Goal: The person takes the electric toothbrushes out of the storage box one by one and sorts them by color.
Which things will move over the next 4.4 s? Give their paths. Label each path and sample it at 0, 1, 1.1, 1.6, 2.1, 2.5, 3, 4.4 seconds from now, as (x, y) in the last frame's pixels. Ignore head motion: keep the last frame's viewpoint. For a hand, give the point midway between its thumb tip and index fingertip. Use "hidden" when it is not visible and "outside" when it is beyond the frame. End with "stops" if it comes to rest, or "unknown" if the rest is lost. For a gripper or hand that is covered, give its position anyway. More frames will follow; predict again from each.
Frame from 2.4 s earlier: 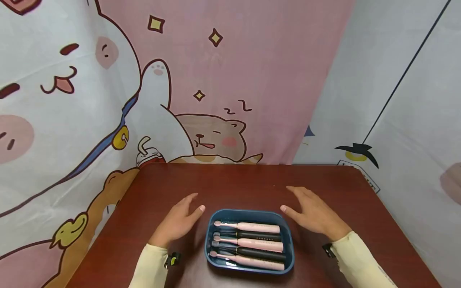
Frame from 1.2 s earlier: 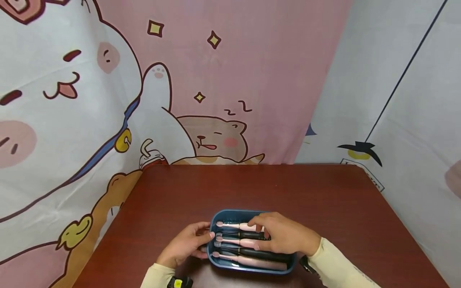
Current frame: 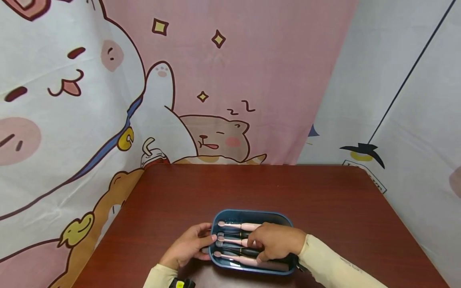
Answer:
black electric toothbrush: (254, 253) (255, 253) (255, 253) (255, 247) (255, 240) (258, 234) (267, 223) (316, 192)
right hand: (258, 256) (258, 254) (258, 253) (261, 248) (258, 241) (260, 234) (271, 226) (321, 195)

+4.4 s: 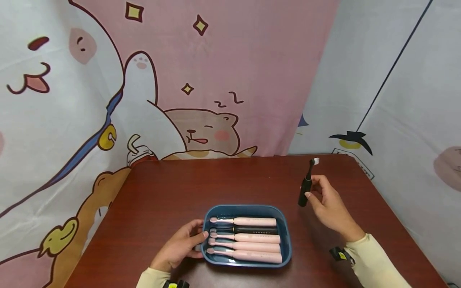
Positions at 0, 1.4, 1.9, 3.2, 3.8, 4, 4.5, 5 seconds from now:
black electric toothbrush: (307, 185) (316, 177) stops
right hand: (312, 188) (322, 179) (322, 180) (325, 181) (336, 179) (335, 180) (325, 184) (299, 192)

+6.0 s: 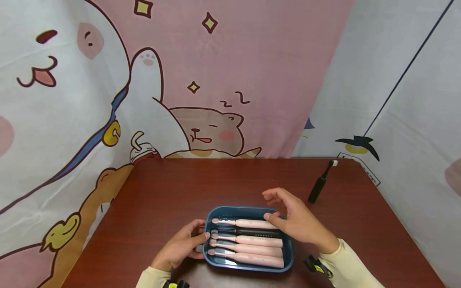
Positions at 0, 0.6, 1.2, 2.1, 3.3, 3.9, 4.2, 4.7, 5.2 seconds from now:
right hand: (268, 207) (255, 219) (250, 229) (245, 249) (245, 260) stops

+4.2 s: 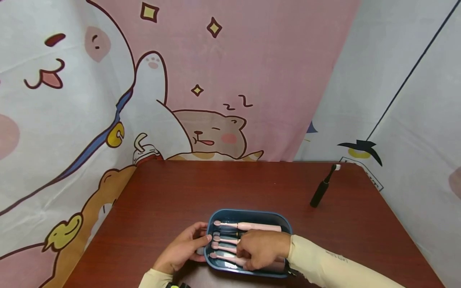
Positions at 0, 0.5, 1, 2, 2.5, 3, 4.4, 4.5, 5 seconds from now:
pink electric toothbrush: (249, 263) (250, 264) (251, 266) (250, 265) (251, 258) (252, 252) (269, 223) (273, 220) (287, 207)
right hand: (248, 266) (248, 266) (248, 267) (255, 269) (252, 260) (252, 254) (268, 220) (273, 218) (288, 205)

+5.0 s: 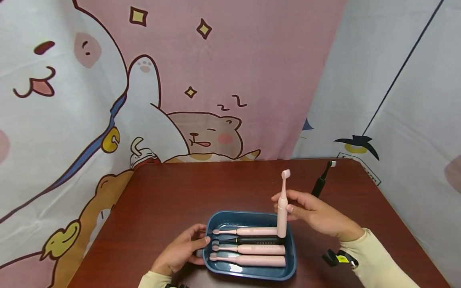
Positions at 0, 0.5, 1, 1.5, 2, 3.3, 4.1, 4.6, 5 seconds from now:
pink electric toothbrush: (282, 206) (303, 201) (314, 199) (326, 196) (334, 192) (345, 181) (341, 182) stops
right hand: (284, 204) (303, 199) (314, 196) (325, 193) (334, 190) (346, 180) (340, 181) stops

